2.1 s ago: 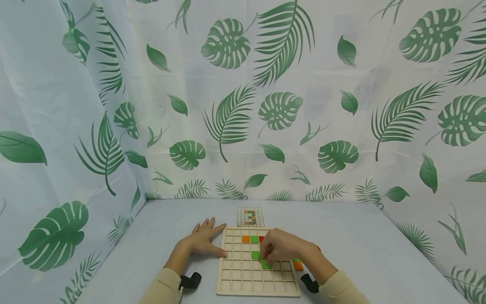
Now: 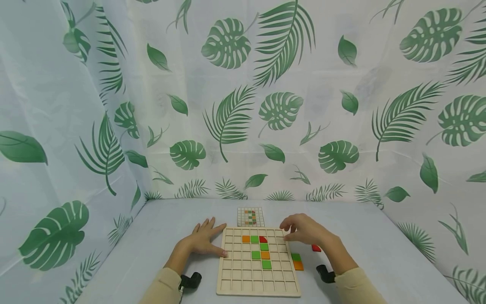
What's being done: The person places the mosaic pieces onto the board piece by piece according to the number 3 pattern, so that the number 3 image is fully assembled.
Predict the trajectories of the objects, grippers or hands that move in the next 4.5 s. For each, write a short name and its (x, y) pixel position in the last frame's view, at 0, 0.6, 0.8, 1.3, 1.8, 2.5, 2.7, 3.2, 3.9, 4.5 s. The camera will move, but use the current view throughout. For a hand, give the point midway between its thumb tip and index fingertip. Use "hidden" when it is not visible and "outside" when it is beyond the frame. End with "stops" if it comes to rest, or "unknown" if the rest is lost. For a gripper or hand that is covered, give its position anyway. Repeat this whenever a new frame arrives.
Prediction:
red quarter-circle mosaic tile: (316, 248) (316, 248) (316, 248) (316, 248) (316, 248) (315, 247) (314, 247) (312, 246) (303, 244) (297, 238)
right hand: (289, 234) (297, 233) (300, 234) (307, 237) (310, 239) (318, 245) (319, 246) (319, 247) (312, 242) (305, 238)

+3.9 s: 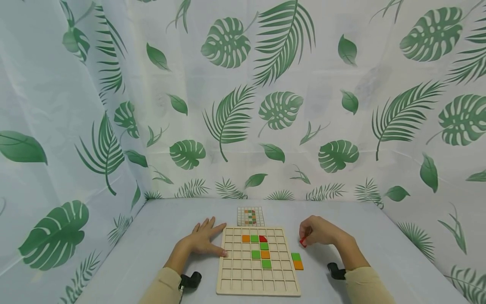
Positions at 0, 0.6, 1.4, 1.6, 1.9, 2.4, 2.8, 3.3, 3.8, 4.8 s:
red quarter-circle mosaic tile: (303, 243) (297, 238) (292, 236) (289, 236) (284, 237) (276, 240) (273, 242) (271, 244) (267, 253) (267, 270)
right hand: (312, 241) (305, 238) (296, 235) (294, 235) (290, 236) (283, 239) (281, 241) (278, 242) (275, 251) (274, 268)

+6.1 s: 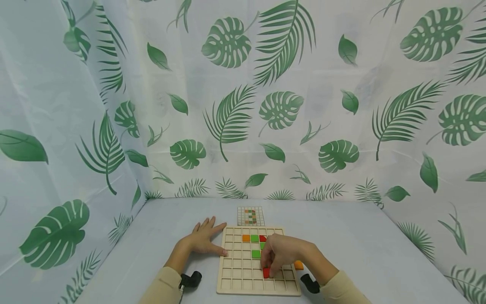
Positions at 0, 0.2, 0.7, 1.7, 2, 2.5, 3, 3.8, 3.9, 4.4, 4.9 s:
right hand: (274, 272) (274, 272) (274, 271) (274, 271) (273, 265) (275, 244) (283, 237) (295, 244) (295, 244) (300, 251) (303, 255)

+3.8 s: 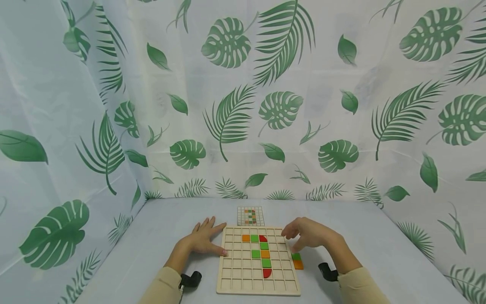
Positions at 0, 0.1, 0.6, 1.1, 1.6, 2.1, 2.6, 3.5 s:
right hand: (295, 244) (295, 244) (300, 251) (302, 255) (303, 257) (304, 259) (303, 257) (300, 251)

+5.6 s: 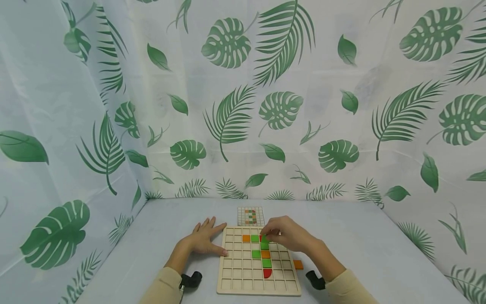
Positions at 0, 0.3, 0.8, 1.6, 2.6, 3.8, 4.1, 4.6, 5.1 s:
green square mosaic tile: (265, 239) (262, 242) (259, 249) (257, 263) (258, 271) stops
right hand: (271, 237) (268, 240) (266, 246) (263, 259) (265, 268) (264, 273) (264, 273) (263, 268) (271, 256)

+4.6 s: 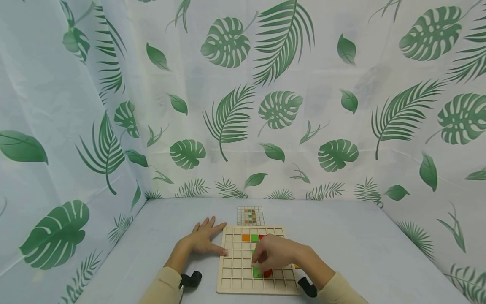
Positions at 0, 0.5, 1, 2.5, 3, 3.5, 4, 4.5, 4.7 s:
orange square mosaic tile: (297, 267) (297, 267) (297, 267) (297, 267) (296, 263) (296, 261) stops
right hand: (263, 267) (271, 255) (278, 249) (305, 257) (306, 261) (305, 260) stops

